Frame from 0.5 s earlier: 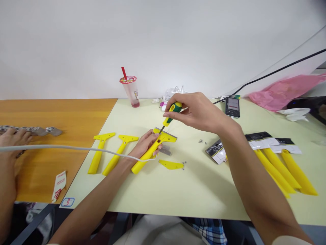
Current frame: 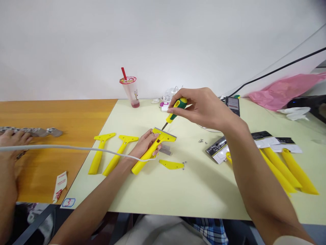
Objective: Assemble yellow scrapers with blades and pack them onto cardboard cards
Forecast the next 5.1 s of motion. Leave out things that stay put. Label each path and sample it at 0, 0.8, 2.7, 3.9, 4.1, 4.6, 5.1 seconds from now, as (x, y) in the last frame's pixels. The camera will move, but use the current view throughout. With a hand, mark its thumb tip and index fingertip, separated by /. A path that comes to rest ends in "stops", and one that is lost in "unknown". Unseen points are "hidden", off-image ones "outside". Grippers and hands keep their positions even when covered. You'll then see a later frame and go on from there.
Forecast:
green and yellow screwdriver: (175, 112) (174, 113) (170, 117) (162, 118) (161, 120) (158, 122) (157, 118)
right hand: (167, 111)/(170, 109) (166, 112)/(169, 110) (160, 122)/(165, 117) (155, 118)/(156, 119) (162, 121)/(152, 118) (150, 127)/(151, 122) (154, 124)/(149, 116)

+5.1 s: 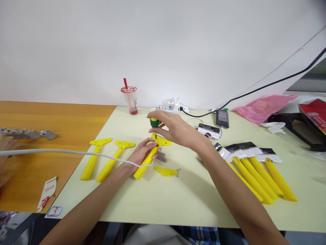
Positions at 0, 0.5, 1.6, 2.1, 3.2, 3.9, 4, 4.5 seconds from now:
left hand: (159, 142)/(155, 142) (159, 142)/(154, 143) (157, 141)/(152, 142) (157, 142)/(153, 142) (154, 138)/(149, 138) stops
right hand: (152, 130)/(148, 122) (152, 130)/(149, 125) (154, 129)/(155, 126) (147, 133)/(146, 129) (153, 127)/(152, 121) (153, 128)/(152, 122) (153, 128)/(151, 122) (155, 128)/(149, 125)

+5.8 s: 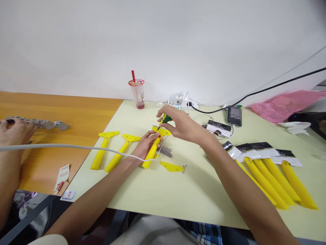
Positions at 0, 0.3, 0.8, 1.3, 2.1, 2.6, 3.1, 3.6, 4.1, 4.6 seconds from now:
green and yellow screwdriver: (165, 120) (164, 121) (164, 121) (167, 120) (167, 117) (166, 120) (196, 111) (209, 130) (209, 128) (211, 127)
right hand: (161, 124)/(159, 120) (162, 124)/(160, 122) (161, 124)/(162, 121) (167, 123)/(164, 121) (164, 122)/(162, 119) (164, 123)/(162, 122) (188, 114)/(190, 108) (208, 133)/(207, 129) (208, 132)/(207, 128) (209, 131)/(208, 127)

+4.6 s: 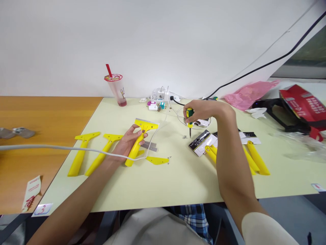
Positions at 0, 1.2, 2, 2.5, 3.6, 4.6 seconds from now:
green and yellow screwdriver: (190, 118) (169, 99) (160, 108) (159, 109) stops
right hand: (188, 122)/(187, 118) (159, 104)/(163, 100) (153, 113)/(155, 109) (151, 113)/(153, 110) (155, 114)/(153, 111) (153, 115)/(153, 113)

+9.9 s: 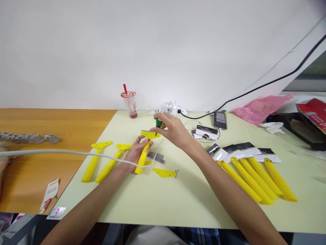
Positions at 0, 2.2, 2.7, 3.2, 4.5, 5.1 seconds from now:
green and yellow screwdriver: (159, 125) (211, 124) (205, 124) (189, 117) (190, 120) (189, 124)
yellow scraper with blade: (145, 150) (172, 109) (172, 109) (164, 97) (168, 98) (165, 96)
black and white cardboard card: (207, 132) (204, 133) (202, 127) (184, 119) (185, 120) (183, 131)
left hand: (150, 140)/(145, 137) (190, 97)/(180, 95) (190, 99)/(180, 96) (172, 81)/(161, 79) (174, 83)/(162, 84) (169, 78)/(158, 80)
right hand: (151, 127)/(154, 122) (199, 127)/(207, 129) (203, 130)/(203, 125) (188, 125)/(188, 119) (187, 123)/(191, 122) (186, 129)/(190, 128)

